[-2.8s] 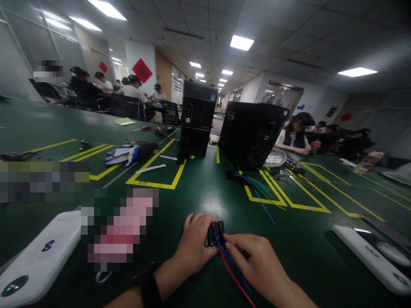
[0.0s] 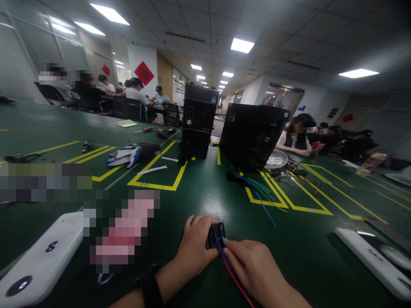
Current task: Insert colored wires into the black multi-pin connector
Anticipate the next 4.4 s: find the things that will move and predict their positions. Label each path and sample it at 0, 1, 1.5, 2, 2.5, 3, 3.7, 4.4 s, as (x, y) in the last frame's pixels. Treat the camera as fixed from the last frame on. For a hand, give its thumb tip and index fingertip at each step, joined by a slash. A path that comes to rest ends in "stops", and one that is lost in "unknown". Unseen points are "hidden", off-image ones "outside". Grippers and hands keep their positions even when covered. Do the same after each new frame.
light blue wire: (224, 243) (226, 241) (267, 214) (286, 239) (292, 240) (309, 266) stops
dark blue wire: (226, 258) (226, 258) (226, 258) (226, 258) (226, 258) (226, 258) (215, 242) (220, 238)
right hand: (228, 250)/(223, 254) (231, 248)/(224, 250) (268, 227)/(262, 217) (291, 242)/(287, 243) (294, 243)/(292, 242) (261, 246)/(255, 244) (221, 252)/(220, 261) (230, 245)/(222, 244)

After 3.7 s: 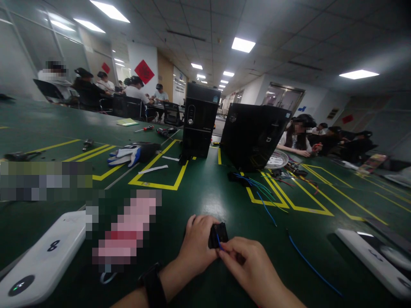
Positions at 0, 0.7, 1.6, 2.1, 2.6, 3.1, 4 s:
right hand: (224, 251)/(222, 261) (233, 245)/(225, 244) (233, 245)/(226, 247) (227, 253)/(223, 264) (233, 244)/(225, 248) (225, 254)/(219, 260) (225, 252)/(223, 262)

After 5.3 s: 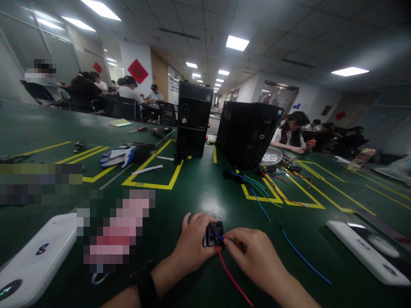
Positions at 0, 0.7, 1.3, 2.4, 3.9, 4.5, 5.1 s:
dark blue wire: (221, 238) (214, 241) (213, 242) (215, 244) (313, 213) (285, 227) (311, 255)
right hand: (228, 241)/(223, 243) (223, 250)/(223, 262) (220, 249)/(221, 260) (221, 249)/(219, 258) (316, 222)/(309, 219) (288, 230)/(285, 230) (278, 235)/(275, 229)

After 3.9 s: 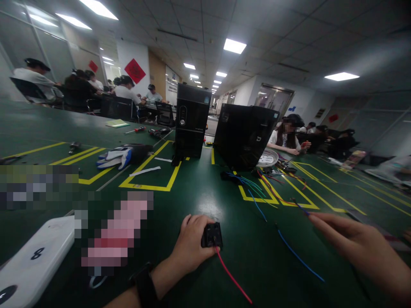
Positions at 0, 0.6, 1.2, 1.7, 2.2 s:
dark blue wire: (307, 213) (281, 227) (305, 253) stops
red wire: (232, 276) (232, 276) (232, 276) (217, 251) (216, 250)
right hand: (309, 222)/(303, 219) (283, 230)/(281, 230) (274, 235)/(271, 229) (220, 257)/(217, 252) (220, 259)/(218, 266)

